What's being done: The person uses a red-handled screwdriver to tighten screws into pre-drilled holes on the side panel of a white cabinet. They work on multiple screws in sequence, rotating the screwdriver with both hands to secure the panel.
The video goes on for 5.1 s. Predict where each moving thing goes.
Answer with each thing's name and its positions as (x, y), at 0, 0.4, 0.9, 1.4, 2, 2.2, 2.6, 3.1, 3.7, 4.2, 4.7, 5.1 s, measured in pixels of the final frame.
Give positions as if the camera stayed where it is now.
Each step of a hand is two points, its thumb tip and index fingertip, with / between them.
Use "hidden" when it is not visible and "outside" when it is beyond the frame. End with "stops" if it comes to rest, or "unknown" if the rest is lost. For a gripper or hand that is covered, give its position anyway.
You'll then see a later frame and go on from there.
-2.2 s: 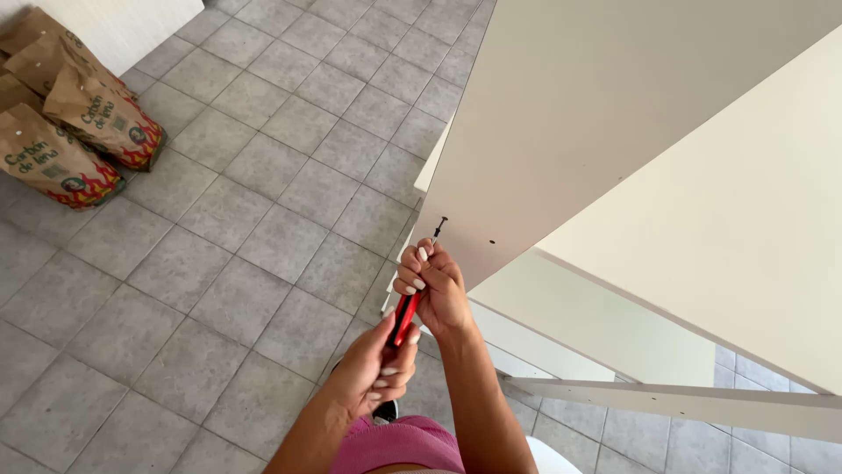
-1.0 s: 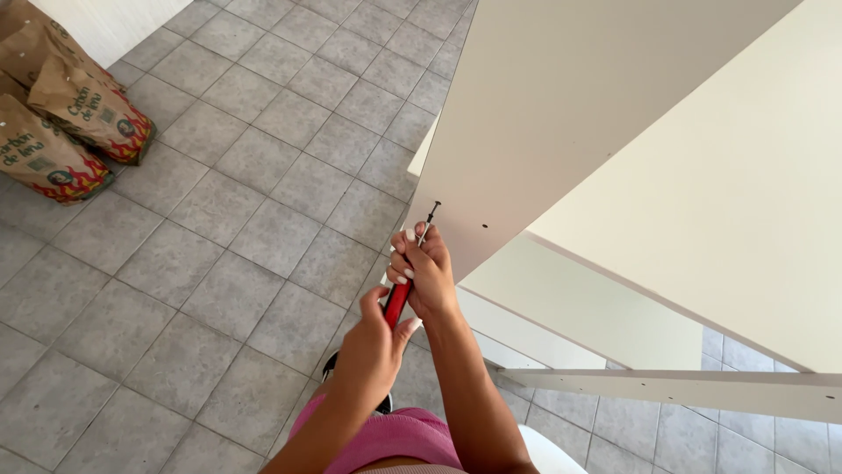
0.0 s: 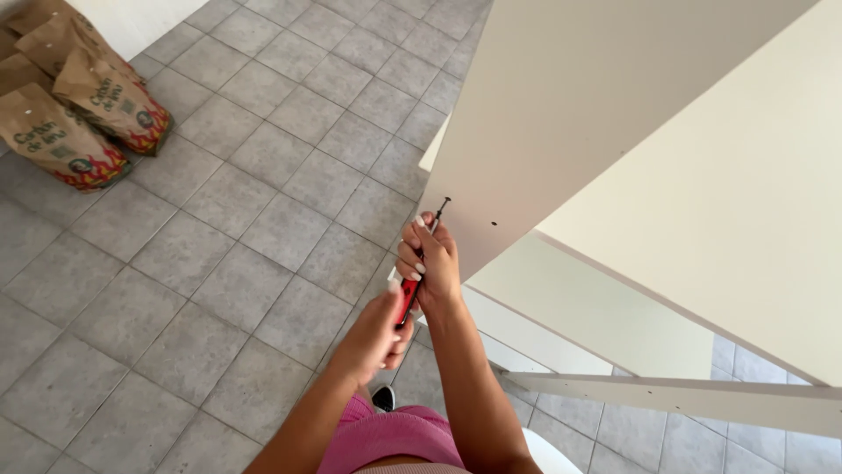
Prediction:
red-handled screwdriver: (412, 282) (402, 284) (399, 278) (401, 279) (403, 281) (407, 269) (407, 276) (403, 270) (398, 281) (401, 277) stops
left hand: (392, 278)/(417, 309) (394, 282)/(412, 301) (386, 278)/(402, 296) (387, 281)/(398, 306) (392, 282)/(406, 303) (403, 288)/(396, 303) (415, 301)/(395, 297) (387, 280)/(397, 303) (397, 293)/(392, 295) (398, 289)/(398, 300) (370, 278)/(386, 289) (380, 281)/(397, 299)
right hand: (419, 219)/(424, 219) (410, 221)/(415, 219) (404, 224)/(410, 221) (406, 226)/(413, 226) (407, 222)/(416, 224) (408, 222)/(418, 223) (412, 216)/(420, 220) (411, 211)/(418, 215) (407, 220)/(418, 224) (414, 207)/(420, 209) (437, 208)/(424, 208) (434, 207)/(424, 211)

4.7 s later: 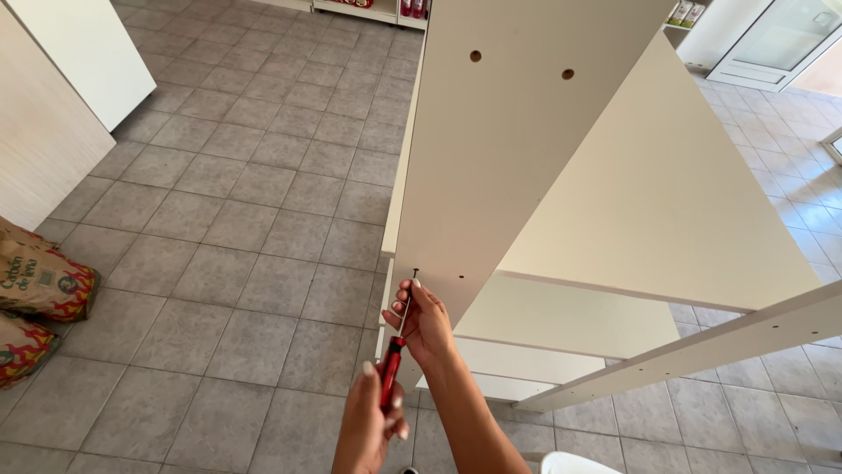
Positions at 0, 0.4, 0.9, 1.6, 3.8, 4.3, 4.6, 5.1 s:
red-handled screwdriver: (393, 353) (399, 353) (392, 351) (394, 350) (454, 416) (457, 325) stops
left hand: (377, 366)/(394, 370) (389, 366)/(409, 375) (384, 363)/(400, 377) (385, 360)/(396, 362) (459, 424)/(453, 430) (465, 340)/(453, 336) (466, 339)/(453, 336) (469, 337)/(459, 342)
right hand: (414, 281)/(402, 286) (411, 282)/(404, 288) (413, 285)/(402, 289) (414, 287)/(401, 290) (473, 331)/(476, 336) (487, 378)/(485, 385) (495, 372)/(492, 377) (502, 370)/(499, 377)

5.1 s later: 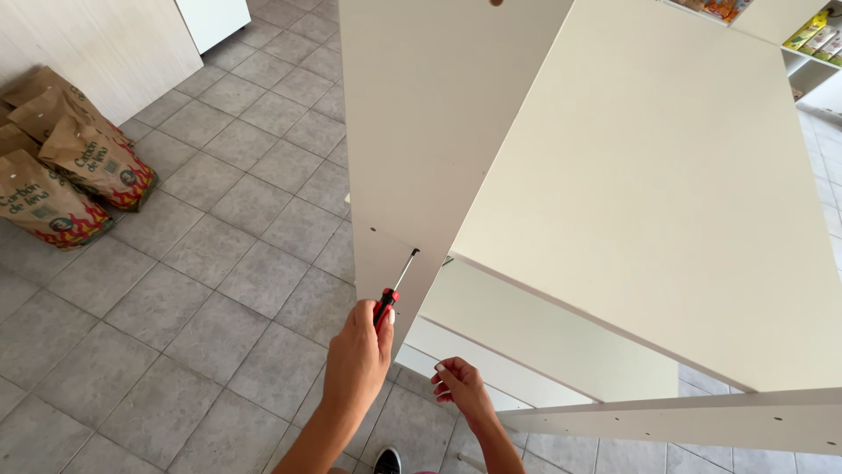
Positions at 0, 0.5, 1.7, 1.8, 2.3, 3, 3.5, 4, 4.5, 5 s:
red-handled screwdriver: (388, 299) (390, 303) (389, 297) (385, 298) (391, 306) (385, 300) (382, 306) (392, 311) (392, 317) (380, 306)
left hand: (390, 317)/(380, 319) (396, 320)/(383, 319) (381, 294)/(392, 308) (372, 286)/(384, 327) (397, 324)/(374, 325) (377, 302)/(371, 351) (375, 332)/(353, 331) (374, 325)/(387, 357) (371, 321)/(381, 358) (374, 330)/(356, 323)
right hand: (441, 368)/(436, 373) (450, 363)/(447, 368) (392, 335)/(387, 346) (393, 325)/(385, 348) (395, 302)/(381, 308) (396, 295)/(376, 293) (388, 291)/(380, 295) (397, 294)/(390, 298) (392, 292)/(396, 295) (379, 284)/(390, 288)

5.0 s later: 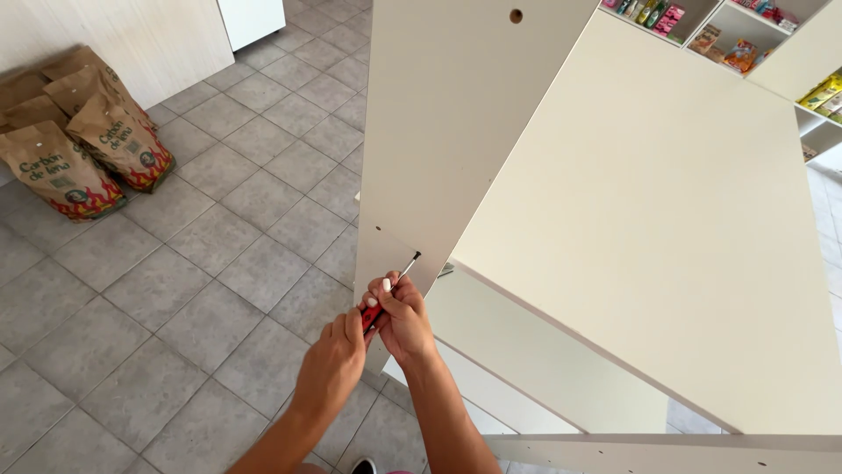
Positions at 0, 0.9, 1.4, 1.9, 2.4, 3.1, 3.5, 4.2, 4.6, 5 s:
red-handled screwdriver: (379, 304) (375, 300) (385, 311) (393, 315) (380, 306) (377, 299) (379, 302) (373, 297) (371, 294) (378, 294)
black screw: (417, 254) (416, 256) (417, 254) (418, 256) (418, 255) (411, 247) (409, 246) stops
left hand: (371, 327)/(354, 318) (367, 333)/(350, 329) (367, 321)/(372, 345) (387, 328)/(387, 354) (364, 308)/(376, 345) (376, 313)/(365, 345) (380, 321)/(376, 346) (377, 301)/(356, 322) (341, 308)/(328, 339) (369, 265)/(393, 293)
right hand: (381, 283)/(391, 287) (382, 287)/(376, 290) (400, 294)/(397, 293) (393, 295)/(396, 303) (387, 295)/(386, 289) (386, 282)/(378, 285) (389, 280)/(373, 289) (381, 290)/(356, 287) (385, 285)/(360, 290) (390, 290)/(368, 294)

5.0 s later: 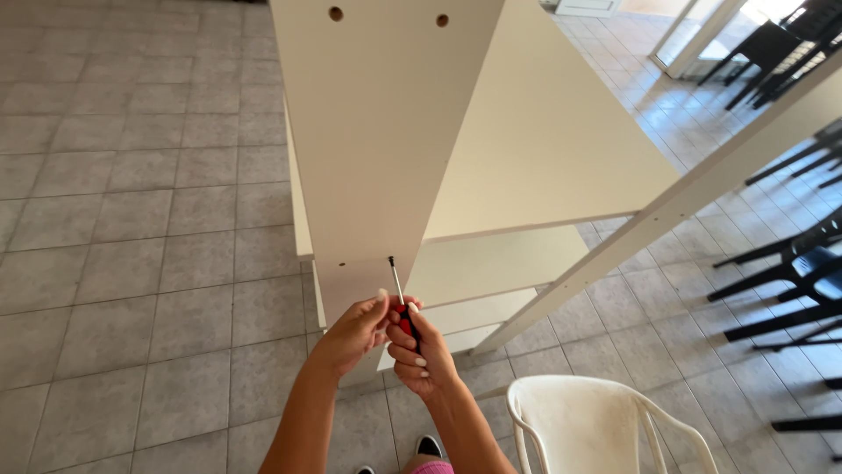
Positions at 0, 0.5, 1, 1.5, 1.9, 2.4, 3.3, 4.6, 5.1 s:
left hand: (389, 299)/(416, 304) (399, 281)/(401, 293) (397, 282)/(397, 294) (399, 281)/(397, 288) (393, 272)/(397, 286) (395, 266)/(398, 279) (387, 274)/(407, 278) (399, 316)/(415, 335) (416, 332)/(411, 336)
right hand: (410, 304)/(398, 322) (413, 312)/(407, 328) (389, 321)/(394, 338) (395, 319)/(400, 310) (386, 319)/(388, 328) (419, 316)/(404, 323) (387, 321)/(400, 327) unknown

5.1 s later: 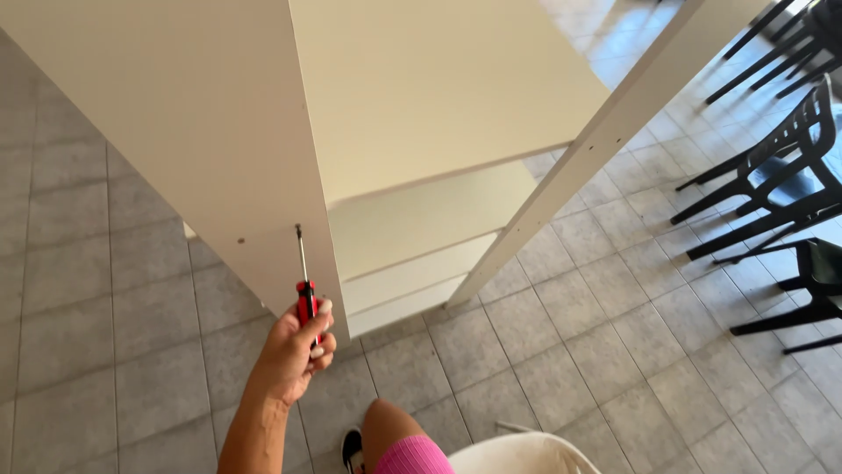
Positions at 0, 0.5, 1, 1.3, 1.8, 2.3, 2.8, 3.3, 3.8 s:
red-handled screwdriver: (307, 294) (304, 300) (317, 292) (325, 289) (313, 294) (328, 293) (310, 297) (319, 298) (318, 303)
left hand: (329, 306)/(327, 310) (300, 313)/(322, 306) (328, 311)/(334, 314) (364, 316)/(322, 309) (305, 312)/(328, 324) (355, 319)/(328, 320) (306, 323)/(329, 327) (335, 316)/(313, 311) (314, 320)/(340, 336)

